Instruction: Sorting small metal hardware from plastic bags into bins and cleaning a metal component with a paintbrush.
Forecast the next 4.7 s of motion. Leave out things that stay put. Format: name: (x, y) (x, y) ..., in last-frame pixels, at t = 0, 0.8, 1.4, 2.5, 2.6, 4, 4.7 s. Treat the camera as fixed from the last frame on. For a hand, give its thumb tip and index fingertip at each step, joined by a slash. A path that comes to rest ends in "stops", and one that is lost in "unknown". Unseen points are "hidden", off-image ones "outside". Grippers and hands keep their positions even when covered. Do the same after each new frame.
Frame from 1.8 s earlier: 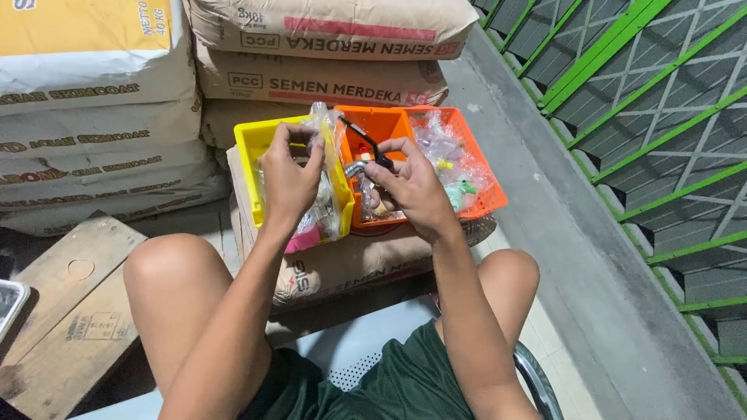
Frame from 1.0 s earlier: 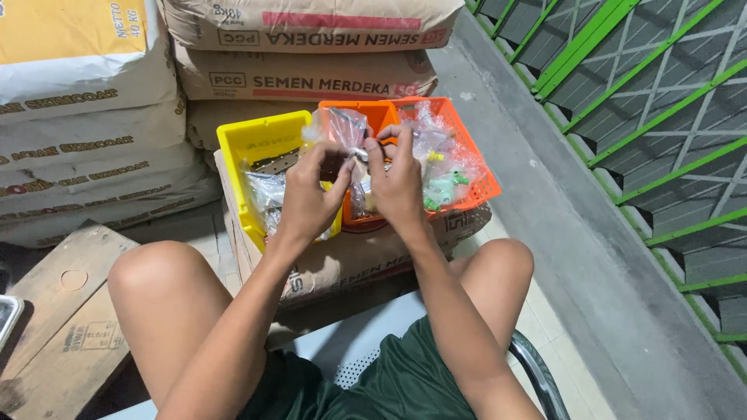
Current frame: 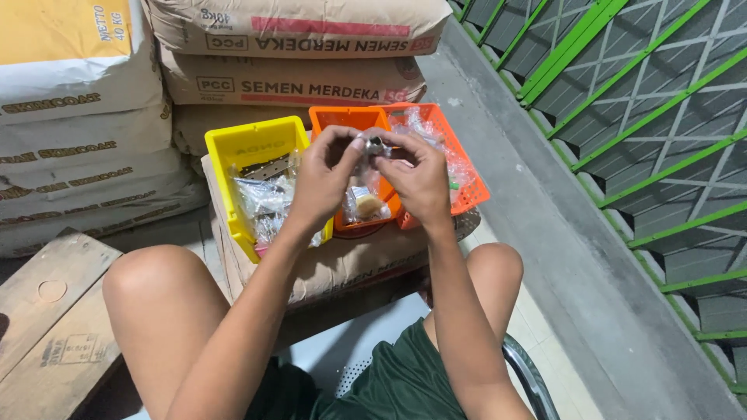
metal faucet with black lever: (371, 152) (369, 179) (365, 180) (362, 179) (363, 181) (358, 184) (419, 150)
small clear plastic bag: (364, 169) (372, 175) (371, 175) (368, 191) (368, 194) (358, 195) (405, 154)
left hand: (360, 141)/(364, 137) (351, 151)/(351, 149) (356, 153)/(357, 151) (378, 190)/(375, 164) (379, 192)/(377, 163) (376, 194)/(378, 163) (357, 162)/(344, 112)
right hand: (374, 161)/(378, 132) (393, 153)/(388, 148) (395, 148)/(389, 152) (391, 151)/(387, 142) (387, 154)/(390, 142) (382, 169)/(383, 155) (436, 143)/(438, 143)

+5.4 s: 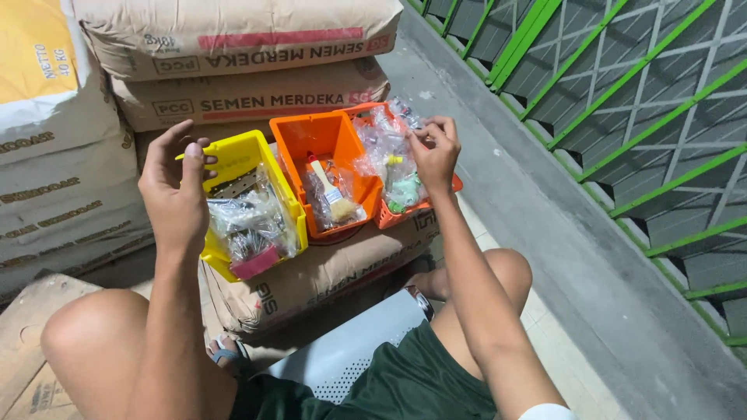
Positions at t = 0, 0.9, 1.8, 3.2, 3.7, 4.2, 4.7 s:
small clear plastic bag: (394, 124) (381, 128) stops
metal faucet with black lever: (242, 213) (242, 213) (249, 200) (236, 161) (320, 169) (370, 140) (393, 135)
clear plastic zip bag: (243, 215) (243, 215) (251, 198) (241, 156) (307, 171) (354, 140) (387, 133)
bagged metal fitting: hidden hidden hidden (250, 218) (250, 218) (262, 214) (198, 134)
left hand: (194, 146)/(189, 122) (181, 148)/(183, 128) (258, 233)/(250, 193) (252, 176)/(243, 150) (255, 179)/(258, 139) (260, 237)/(276, 201) (225, 153)/(225, 174)
right hand: (411, 132)/(417, 132) (399, 133)/(394, 120) (390, 132)/(377, 117) (337, 164)/(327, 144) (316, 160)/(316, 155) (374, 122)/(367, 137) (410, 113)/(394, 136)

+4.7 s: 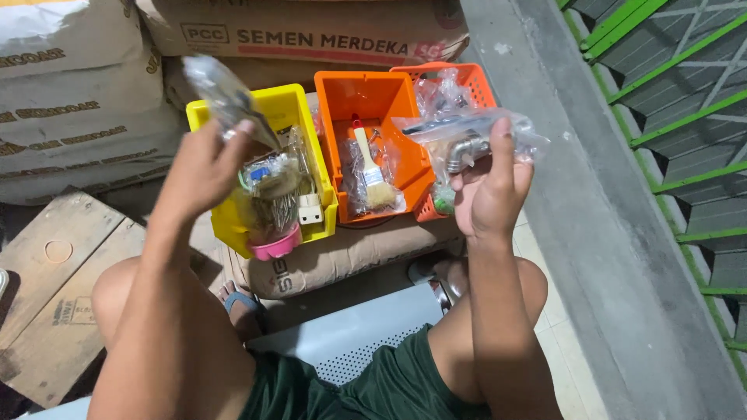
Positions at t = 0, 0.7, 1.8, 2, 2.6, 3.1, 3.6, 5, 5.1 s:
metal faucet with black lever: (473, 144) (463, 146) (475, 149) (471, 151) (462, 147) (434, 153) (406, 159) (380, 129) (370, 130)
clear plastic zip bag: (465, 138) (455, 144) (469, 145) (467, 147) (454, 144) (419, 161) (397, 160) (375, 117) (368, 112)
bagged metal fitting: (228, 99) (290, 162) (240, 131) (267, 140) (286, 149) (277, 166) stops
left hand: (258, 127)/(256, 149) (296, 169)/(292, 172) (233, 137)/(241, 161) (260, 149)/(267, 161) (290, 165)/(292, 174) (271, 132)/(267, 108) (377, 150)/(385, 136) (335, 114)/(333, 92) (328, 108)/(329, 87)
right hand: (505, 123)/(475, 146) (492, 128)/(467, 141) (504, 132)/(477, 150) (498, 131)/(476, 149) (487, 129)/(470, 143) (458, 152)/(456, 130) (456, 139)/(443, 120) (410, 140)/(420, 138) (402, 147)/(410, 139)

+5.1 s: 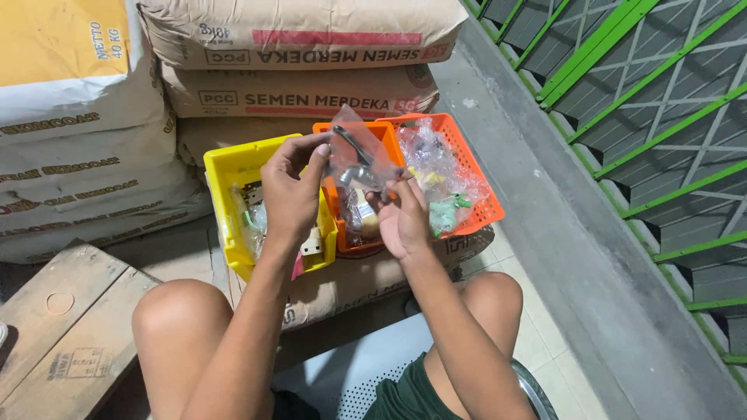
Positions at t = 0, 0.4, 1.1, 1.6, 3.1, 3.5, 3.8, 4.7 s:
metal faucet with black lever: (362, 166) (375, 178) (360, 167) (340, 169) (337, 171) (350, 174) (354, 173) (372, 231)
clear plastic zip bag: (360, 152) (383, 170) (362, 162) (331, 157) (317, 151) (326, 160) (297, 150) (327, 173)
left hand: (328, 149)/(328, 132) (368, 149)/(381, 132) (362, 173)/(359, 161) (312, 152)/(316, 155) (306, 149)/(314, 155) (330, 153)/(334, 157) (278, 130)/(294, 145) (312, 160)/(306, 145)
right hand: (390, 180)/(396, 174) (381, 177)/(362, 181) (374, 180)/(363, 186) (362, 191)/(369, 184) (386, 186)/(357, 177) (355, 196)/(348, 198) (373, 192)/(373, 189) (356, 221)/(370, 209)

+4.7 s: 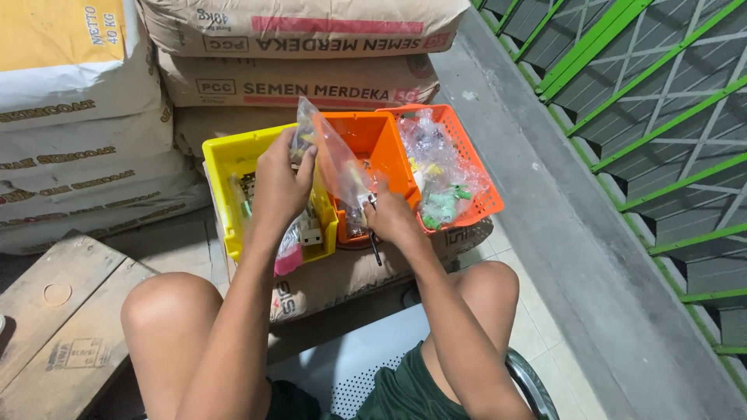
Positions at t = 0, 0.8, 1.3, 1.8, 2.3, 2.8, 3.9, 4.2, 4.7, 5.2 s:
metal faucet with black lever: (372, 222) (369, 214) (371, 213) (394, 212) (437, 190) (387, 203) (396, 164) (411, 172) (416, 171) (410, 186)
clear plastic zip bag: (333, 157) (340, 165) (341, 166) (341, 165) (348, 145) stops
paintbrush with red-tipped cream handle: hidden hidden hidden (372, 174) (438, 123) (348, 153) (323, 155) (335, 157) (304, 143) (339, 162)
left hand: (314, 149)/(307, 134) (311, 159)/(303, 130) (313, 159)/(306, 131) (303, 155)/(302, 124) (339, 172)/(323, 130) (357, 161)/(351, 168) (346, 166)/(347, 148) (353, 170)/(350, 154) (327, 149)/(325, 138) (358, 173)/(359, 156)
right hand: (357, 212)/(370, 200) (356, 228)/(375, 218) (350, 223)/(371, 216) (369, 206)/(378, 214) (429, 160)/(427, 177) (358, 201)/(370, 210) (397, 165)/(387, 157) (419, 165)/(409, 163) (431, 159)/(421, 156) (418, 158)/(400, 162)

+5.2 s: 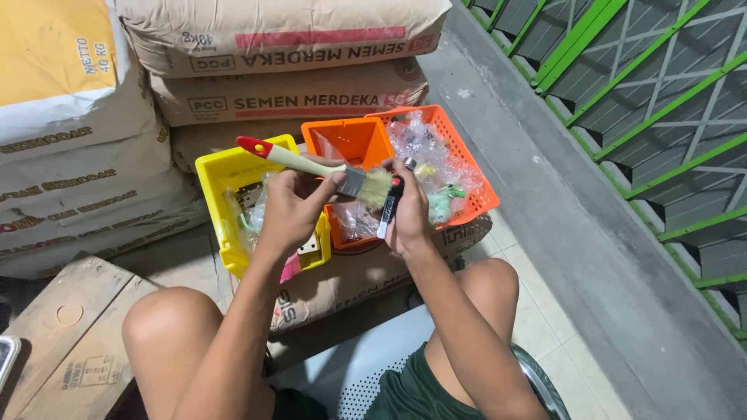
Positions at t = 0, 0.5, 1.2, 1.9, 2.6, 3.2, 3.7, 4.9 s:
metal faucet with black lever: (397, 189) (387, 205) (383, 197) (380, 186) (376, 186) (389, 178) (388, 172) (376, 184)
paintbrush with red-tipped cream handle: (321, 170) (314, 165) (321, 173) (309, 166) (283, 159) (141, 314) (266, 118) (329, 186)
left hand: (341, 179)/(343, 163) (337, 171)/(338, 155) (344, 185)/(345, 168) (337, 181)/(337, 161) (309, 168)/(311, 149) (130, 317)/(144, 306) (304, 134)/(299, 116) (352, 192)/(350, 182)
right hand: (402, 161)/(386, 165) (385, 163)/(362, 183) (391, 158)/(377, 168) (382, 161)/(374, 173) (378, 173)/(367, 162) (395, 163)/(381, 150) (395, 161)/(386, 146) (393, 173)/(378, 156)

